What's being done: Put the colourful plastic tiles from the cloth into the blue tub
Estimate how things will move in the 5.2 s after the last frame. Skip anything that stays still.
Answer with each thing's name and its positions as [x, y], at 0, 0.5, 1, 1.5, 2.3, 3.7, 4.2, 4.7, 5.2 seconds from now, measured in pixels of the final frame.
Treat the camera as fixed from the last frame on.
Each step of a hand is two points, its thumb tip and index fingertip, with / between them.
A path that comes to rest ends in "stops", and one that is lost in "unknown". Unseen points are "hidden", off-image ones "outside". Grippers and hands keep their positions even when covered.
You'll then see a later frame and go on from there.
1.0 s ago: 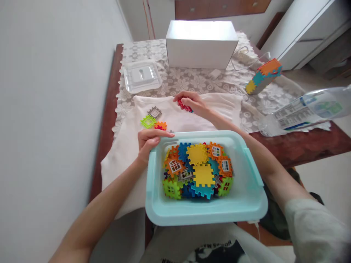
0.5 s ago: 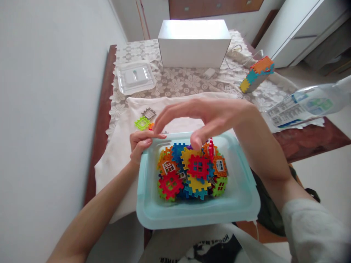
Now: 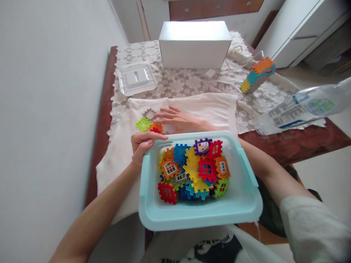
light blue plastic tub: [200, 180] [201, 181] [200, 181] [193, 171] [191, 168] stops
bunch of green and yellow window tiles: [144, 124] [144, 124] [144, 124] [144, 124] [149, 124] [150, 123] [145, 119] [145, 122] [160, 146]
bunch of grey and orange plastic tiles: [151, 116] [151, 116] [151, 116] [151, 116] [159, 121] [164, 125] stops
bunch of red and grey window tiles: [156, 130] [159, 127] [164, 131] [167, 121] [172, 115] [172, 122] [170, 121] [171, 120] [172, 118]
left hand: [156, 140]/[166, 139] [155, 142]/[167, 140] [153, 141]/[164, 140] [145, 133]/[157, 134] [161, 127]/[158, 114] [156, 127]/[153, 116] [152, 120]/[150, 113] [138, 116]/[152, 115] [143, 122]/[155, 119]
right hand: [167, 139]/[155, 121] [163, 130]/[158, 125] [164, 134]/[154, 133] [166, 126]/[158, 120] [167, 120]/[161, 114] [166, 126]/[158, 119] [166, 125]/[157, 117] [166, 126]/[159, 119] [166, 125]/[164, 119]

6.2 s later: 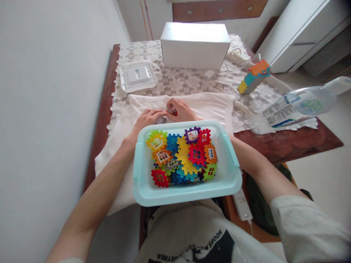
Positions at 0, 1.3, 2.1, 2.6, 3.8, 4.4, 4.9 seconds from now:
bunch of red and grey window tiles: [172, 111] [172, 112] [176, 117] [176, 118] [174, 118] [176, 117] [178, 117]
right hand: [167, 114]/[166, 111] [165, 115]/[170, 112] [172, 127]/[172, 121] [173, 127]/[172, 122] [179, 124]/[169, 116] [172, 125]/[168, 121] [175, 125]/[172, 124]

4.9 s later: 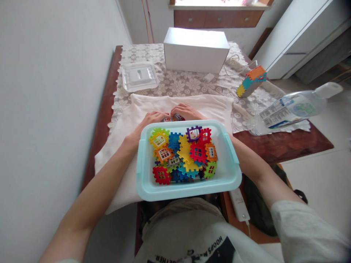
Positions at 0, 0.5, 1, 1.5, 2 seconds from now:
bunch of grey and orange plastic tiles: [167, 118] [164, 122] [159, 127] [162, 151] [162, 151]
right hand: [176, 125]/[173, 124] [175, 124]/[172, 119] [174, 118]/[172, 112] [173, 118]/[171, 112] [175, 111]/[173, 109]

